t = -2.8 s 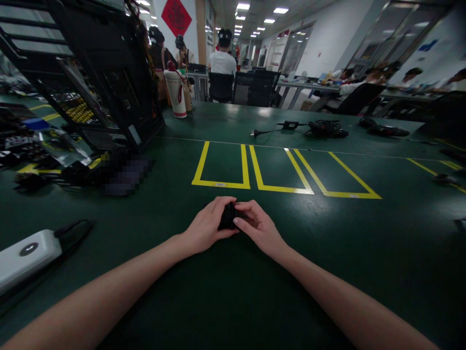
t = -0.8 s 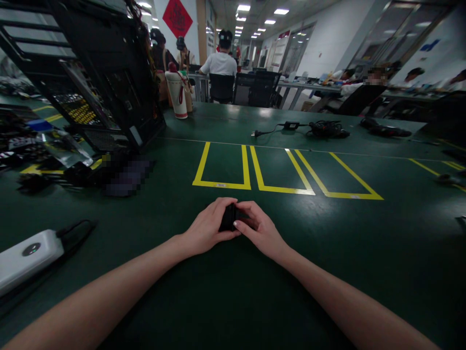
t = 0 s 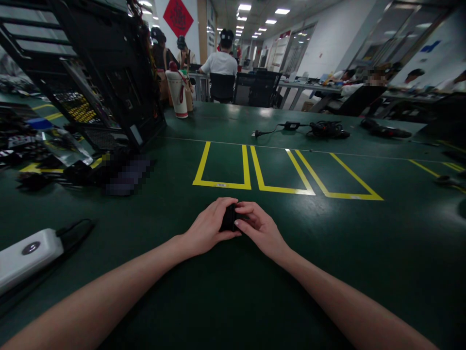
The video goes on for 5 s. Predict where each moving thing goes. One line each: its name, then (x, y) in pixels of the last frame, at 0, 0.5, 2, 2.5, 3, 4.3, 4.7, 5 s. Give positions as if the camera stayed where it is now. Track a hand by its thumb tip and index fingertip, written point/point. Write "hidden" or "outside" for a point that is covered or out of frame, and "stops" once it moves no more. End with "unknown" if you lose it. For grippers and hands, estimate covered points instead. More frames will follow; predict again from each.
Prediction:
left hand: (238, 234)/(240, 204) (239, 232)/(241, 201) (239, 233)/(240, 203) (238, 234)/(239, 203) (238, 234)/(239, 203) (238, 232)/(239, 203) (237, 223)/(237, 196) (237, 222)/(238, 198)

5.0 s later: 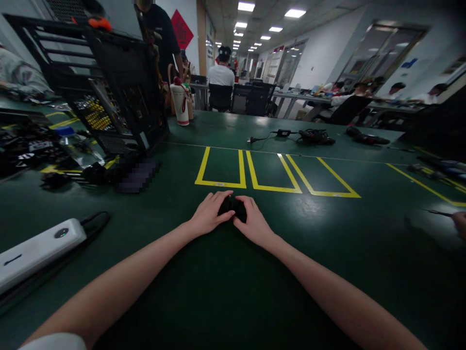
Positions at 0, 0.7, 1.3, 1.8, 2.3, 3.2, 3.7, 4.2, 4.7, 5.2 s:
black computer mouse: (232, 207) (235, 208) (236, 213) (239, 224) (229, 271) (74, 344) (67, 335) (60, 327) (219, 227) (230, 203)
left hand: (234, 212)/(234, 193) (233, 217)/(232, 188) (237, 225)/(245, 201) (232, 238)/(247, 214) (221, 286)/(232, 250) (96, 338)/(105, 310) unknown
right hand: (236, 217)/(236, 199) (243, 219)/(243, 201) (234, 226)/(239, 204) (249, 231)/(246, 214) (245, 295)/(232, 260) (303, 313)/(306, 286) (348, 301)/(352, 287) (337, 297)/(336, 284) (232, 231)/(227, 221) (235, 205)/(234, 199)

